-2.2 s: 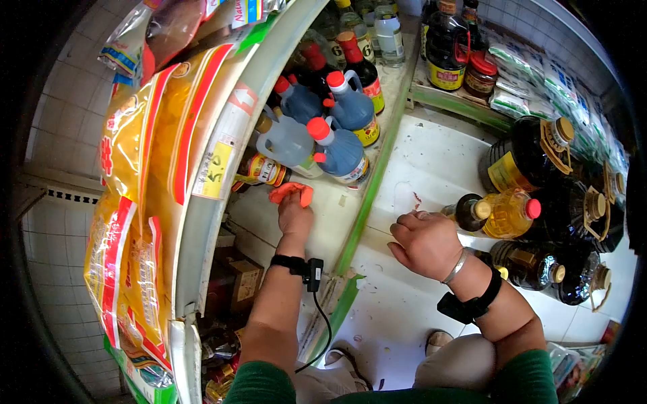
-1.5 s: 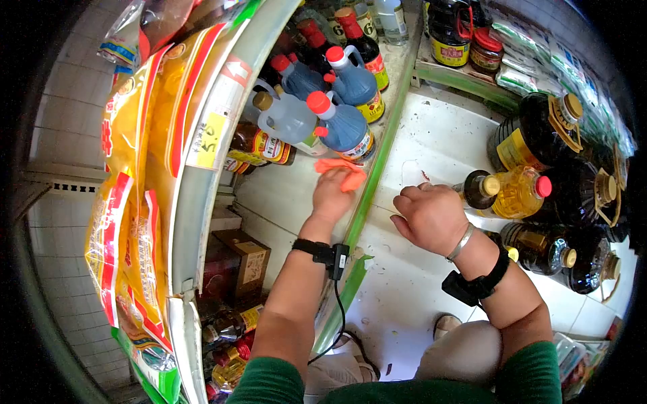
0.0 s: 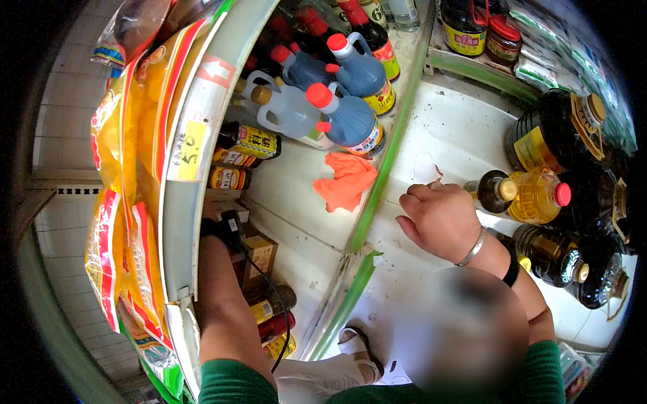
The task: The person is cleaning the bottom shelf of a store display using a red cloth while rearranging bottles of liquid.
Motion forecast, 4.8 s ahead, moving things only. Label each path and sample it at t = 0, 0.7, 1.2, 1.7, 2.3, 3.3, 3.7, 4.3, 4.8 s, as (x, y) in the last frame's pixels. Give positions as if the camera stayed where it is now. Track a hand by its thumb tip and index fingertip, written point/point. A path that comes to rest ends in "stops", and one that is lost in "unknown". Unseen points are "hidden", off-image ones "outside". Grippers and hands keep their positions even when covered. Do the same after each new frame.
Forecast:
red cloth: (346, 181) (346, 181) (346, 181) (346, 181) (346, 181) (346, 181) (346, 181) (352, 175) (262, 196)
dark bottle with yellow label: (253, 141) (253, 141) (253, 142) (248, 174) (242, 183) (252, 143) (250, 144) (254, 153) (254, 153)
left hand: (207, 200)/(199, 194) (204, 176)/(195, 172) (223, 132)/(213, 125) (214, 156)/(211, 158) (207, 171)/(206, 175) (221, 141)/(219, 129) (223, 148)/(218, 142) (349, 188)/(344, 169) (267, 193)/(262, 192)
right hand: (406, 216)/(413, 209) (410, 221)/(418, 211) (409, 217)/(417, 209) (411, 220)/(418, 213) (409, 220)/(419, 212) (413, 218)/(421, 212) (414, 219)/(421, 211) (409, 231)/(415, 209) (410, 228)/(415, 211)

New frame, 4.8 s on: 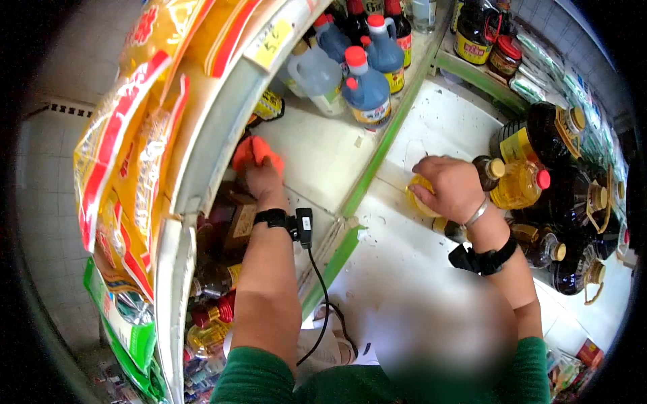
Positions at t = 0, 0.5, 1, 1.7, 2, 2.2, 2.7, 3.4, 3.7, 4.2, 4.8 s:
red cloth: (258, 155) (278, 138) (300, 118) (321, 128) (347, 154) (339, 162) (297, 121) (341, 174) (321, 202) (348, 168) (404, 194)
left hand: (264, 153)/(258, 152) (281, 138)/(272, 136) (300, 116)/(290, 108) (319, 133)/(327, 123) (337, 166)/(354, 154) (334, 176)/(346, 159) (298, 124)/(297, 118) (335, 186)/(346, 167) (324, 208)/(320, 187) (345, 168)/(343, 149) (404, 179)/(411, 161)

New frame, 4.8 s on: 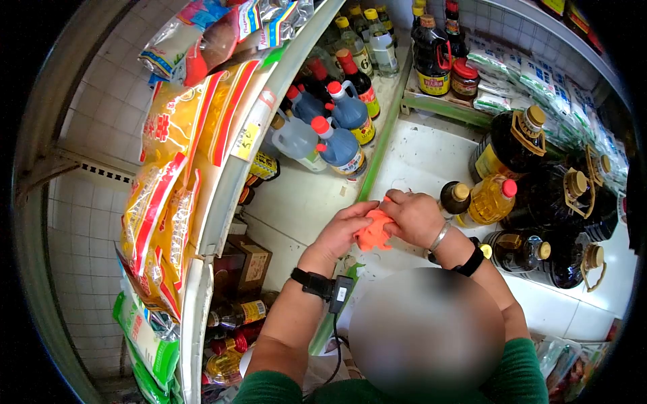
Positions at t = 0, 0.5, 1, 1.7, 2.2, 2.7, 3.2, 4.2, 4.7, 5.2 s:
clear plastic vinegar jug: (298, 141) (300, 143) (258, 197) (243, 207) (243, 215) hidden hidden (246, 212) stops
clear plastic vinegar jug: hidden hidden (286, 135) (286, 135) (286, 135) (286, 135) (287, 136) (247, 186) (254, 190) (259, 199)
left hand: (371, 218)/(378, 202) (286, 133)/(278, 131) (235, 197)/(227, 192) (222, 222)/(208, 219) (221, 225)/(205, 224) (267, 139)/(241, 135) (272, 123)/(250, 113) (227, 166)/(218, 175) (234, 170)/(226, 175) (313, 191)/(286, 180)

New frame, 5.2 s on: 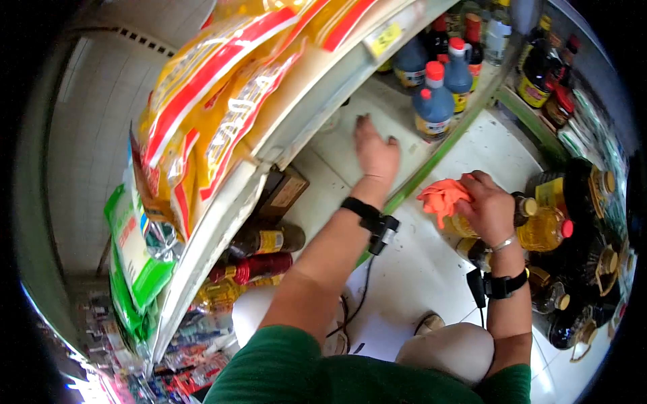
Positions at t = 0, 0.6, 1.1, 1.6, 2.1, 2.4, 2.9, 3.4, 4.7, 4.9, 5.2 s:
red cloth: (443, 198) (445, 200) (447, 199) (448, 198) (447, 200) (447, 201) (448, 201) (477, 183) (496, 319) (495, 326) (504, 316)
clear plastic vinegar jug: (330, 119) (330, 119) (334, 111) (335, 109) (321, 154) (304, 158) (300, 159) (302, 162) (287, 155) stops
yellow oil bottle with red cap: (460, 223) (460, 223) (460, 223) (460, 223) (460, 223) (460, 223) (460, 223) (460, 223) (460, 223) (478, 214) (465, 217)
left hand: (390, 136)/(365, 112) (402, 174)/(384, 153) (307, 75)/(289, 69) (318, 81)/(303, 81) (304, 127)/(284, 123) (286, 131)/(273, 135) (278, 125)/(262, 127) (286, 130)/(265, 123) (477, 174)/(474, 170) (485, 175)/(488, 187) (462, 180)/(457, 187)
right hand: (462, 201)/(465, 182) (463, 202)/(466, 183) (462, 203)/(468, 186) (464, 200)/(470, 187) (465, 204)/(471, 189) (463, 203)/(471, 193) (463, 205)/(470, 192) (503, 190)/(509, 165) (504, 322)/(510, 308) (504, 323)/(506, 319) (511, 304)/(529, 291)

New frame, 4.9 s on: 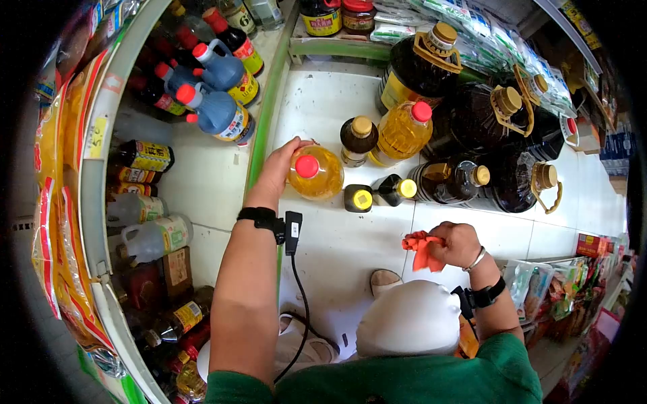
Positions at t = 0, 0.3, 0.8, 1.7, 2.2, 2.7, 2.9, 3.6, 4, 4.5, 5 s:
red cloth: (424, 249) (423, 236) (406, 221) (311, 245) (350, 210) (365, 241) (370, 236) (362, 224) (372, 221) (403, 233) (433, 243)
yellow oil bottle with red cap: (315, 173) (312, 182) (304, 199) (352, 260) (285, 245) (151, 211) (158, 210) (154, 195) (156, 193) (155, 194) (148, 192)
left hand: (298, 135)/(314, 140) (283, 155)/(290, 161) (279, 212)/(287, 203) (329, 254)/(340, 228) (281, 264)/(284, 248) (161, 217)/(163, 208) (154, 219)/(158, 211) (129, 197)/(134, 193) (132, 197)/(132, 196) (134, 195)/(132, 196) (160, 201)/(157, 198)
right hand: (431, 241)/(431, 235) (422, 221)/(432, 195) (403, 196)/(409, 178) (352, 255)/(333, 243) (356, 226)/(347, 213) (377, 241)/(370, 228) (381, 236)/(375, 219) (376, 226)/(368, 210) (384, 223)/(378, 206) (413, 230)/(412, 221) (431, 225)/(437, 224)

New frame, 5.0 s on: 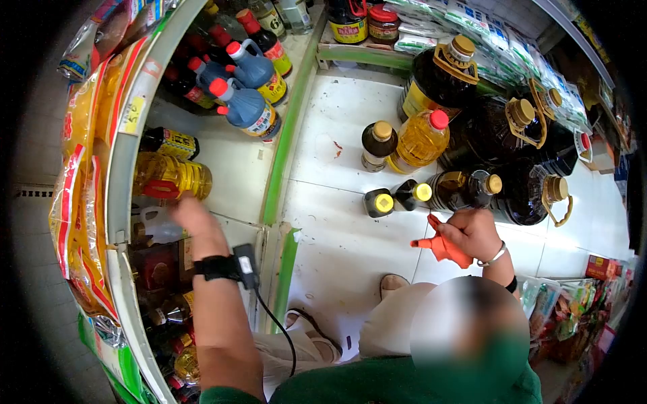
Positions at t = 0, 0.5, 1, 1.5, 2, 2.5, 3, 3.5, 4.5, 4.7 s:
red cloth: (443, 245) (423, 236) (419, 232) (420, 231) (419, 230) (416, 229) (423, 236) (412, 241) (433, 207) (410, 212)
yellow-capped cooking wine bottle: (379, 203) (377, 203) (286, 198) (191, 207) (192, 203) (191, 198) stops
dark bottle with yellow cap: (411, 194) (411, 194) (411, 194) (411, 194) (411, 194) (411, 194) (411, 194) (411, 194) (421, 197) (399, 210)
left hand: (183, 186)/(180, 183) (395, 214)/(387, 190) (253, 197)/(250, 188) (166, 199)/(159, 200) (165, 193)/(157, 191) (164, 189)/(152, 186) (170, 193)/(164, 188) (214, 224)/(201, 212) (422, 204)/(427, 181) (399, 216)/(406, 197)
right hand: (442, 228)/(448, 228) (420, 212)/(436, 180) (416, 211)/(424, 185) (416, 210)/(424, 190) (414, 209)/(424, 193) (412, 208)/(423, 194) (421, 215)/(431, 194) (412, 239)/(412, 219) (439, 206)/(440, 190) (409, 195)/(403, 183)

